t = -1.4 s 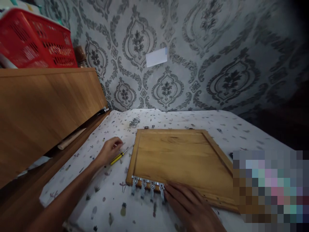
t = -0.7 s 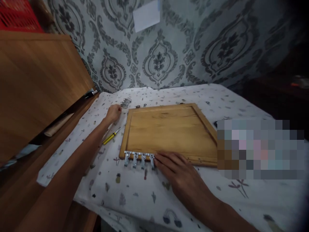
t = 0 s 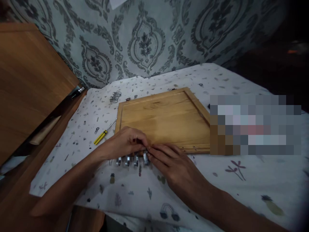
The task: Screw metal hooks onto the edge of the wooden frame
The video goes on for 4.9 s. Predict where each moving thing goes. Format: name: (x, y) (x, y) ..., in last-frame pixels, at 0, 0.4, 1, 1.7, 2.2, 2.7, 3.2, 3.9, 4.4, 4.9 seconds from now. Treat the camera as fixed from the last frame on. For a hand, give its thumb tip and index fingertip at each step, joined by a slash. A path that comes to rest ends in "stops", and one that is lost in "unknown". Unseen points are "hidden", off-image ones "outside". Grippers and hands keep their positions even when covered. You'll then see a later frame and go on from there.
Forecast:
yellow and black screwdriver: (103, 135) (103, 135) (103, 135) (103, 135) (103, 135) (103, 135) (101, 134) (96, 139) (77, 134) (95, 132)
left hand: (167, 149)/(169, 152) (168, 149)/(169, 153) (169, 151)/(170, 155) (168, 148)/(168, 151) (168, 149)/(170, 153) (168, 149)/(166, 153) (124, 139)/(122, 134) (118, 143)/(116, 142) (98, 129)/(95, 130) (107, 113)/(113, 111)
right hand: (180, 165)/(169, 158) (179, 164)/(169, 159) (180, 164)/(168, 158) (179, 164)/(170, 158) (180, 165)/(168, 159) (179, 164)/(169, 159) (185, 163)/(169, 159) (190, 161)/(170, 157) (189, 162)/(169, 157) (187, 163)/(169, 158)

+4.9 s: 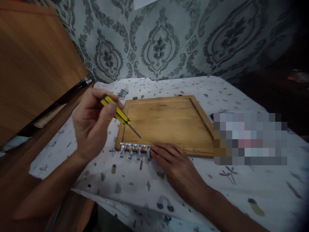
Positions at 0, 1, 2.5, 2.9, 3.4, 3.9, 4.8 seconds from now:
yellow and black screwdriver: (122, 116) (158, 126) (162, 126) (158, 121) (161, 120) (165, 120) (155, 120)
left hand: (134, 102)/(138, 100) (172, 135)/(172, 129) (165, 135)/(163, 125) (165, 132)/(168, 113) (169, 133)/(172, 118) (171, 133)/(177, 118) (168, 132)/(174, 116)
right hand: (188, 161)/(171, 155) (184, 159)/(171, 155) (176, 166)/(171, 156) (182, 159)/(171, 155) (185, 161)/(171, 156) stops

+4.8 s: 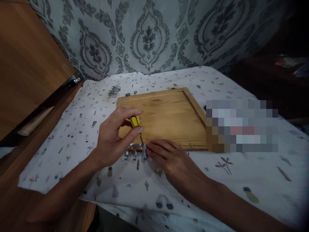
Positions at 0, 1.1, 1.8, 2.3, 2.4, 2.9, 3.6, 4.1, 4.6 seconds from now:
yellow and black screwdriver: (137, 124) (140, 128) (142, 125) (143, 124) (143, 123) (144, 126) (144, 129) (146, 129) (147, 129)
left hand: (161, 131)/(165, 115) (161, 135)/(166, 115) (159, 137)/(162, 113) (162, 136)/(165, 113) (162, 136)/(164, 112) (162, 138)/(164, 115) (165, 139)/(164, 122) (165, 139)/(166, 121) (165, 143)/(167, 119)
right hand: (184, 159)/(168, 154) (180, 157)/(167, 154) (179, 157)/(168, 154) (177, 158)/(168, 153) (178, 157)/(168, 152) (177, 156)/(167, 154) (176, 159)/(168, 154) stops

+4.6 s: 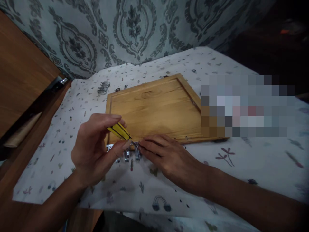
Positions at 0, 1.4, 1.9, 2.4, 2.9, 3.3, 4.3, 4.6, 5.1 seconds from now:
yellow and black screwdriver: (122, 132) (122, 129) (116, 126) (118, 127) (120, 128) (121, 129) (120, 130) stops
left hand: (151, 144)/(140, 119) (149, 140)/(140, 115) (141, 135)/(127, 111) (142, 137)/(131, 113) (143, 138)/(131, 116) (143, 139)/(134, 118) (148, 137)/(137, 115) (145, 135)/(133, 113) (143, 135)/(137, 112)

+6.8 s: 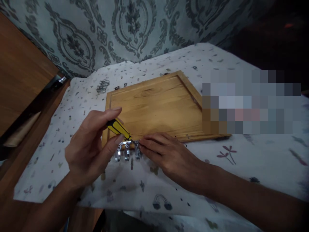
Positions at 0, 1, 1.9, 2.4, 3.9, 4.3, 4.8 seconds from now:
yellow and black screwdriver: (121, 130) (117, 130) (118, 130) (115, 126) (110, 128) (109, 129) (114, 126)
left hand: (144, 139)/(141, 111) (140, 138)/(131, 115) (143, 137)/(141, 115) (143, 131)/(144, 110) (140, 130)/(144, 114) (145, 131)/(145, 116) (140, 128)/(139, 110)

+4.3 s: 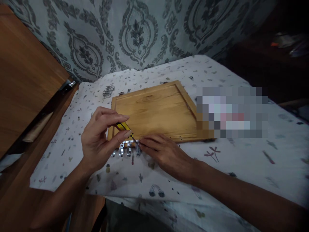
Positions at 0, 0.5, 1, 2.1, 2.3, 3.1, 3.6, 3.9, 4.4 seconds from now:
left hand: (151, 131)/(151, 120) (146, 128)/(147, 115) (147, 133)/(148, 115) (150, 136)/(151, 121) (142, 129)/(137, 114) (149, 133)/(150, 119) (149, 133)/(147, 116) (152, 135)/(147, 119) (148, 132)/(146, 117)

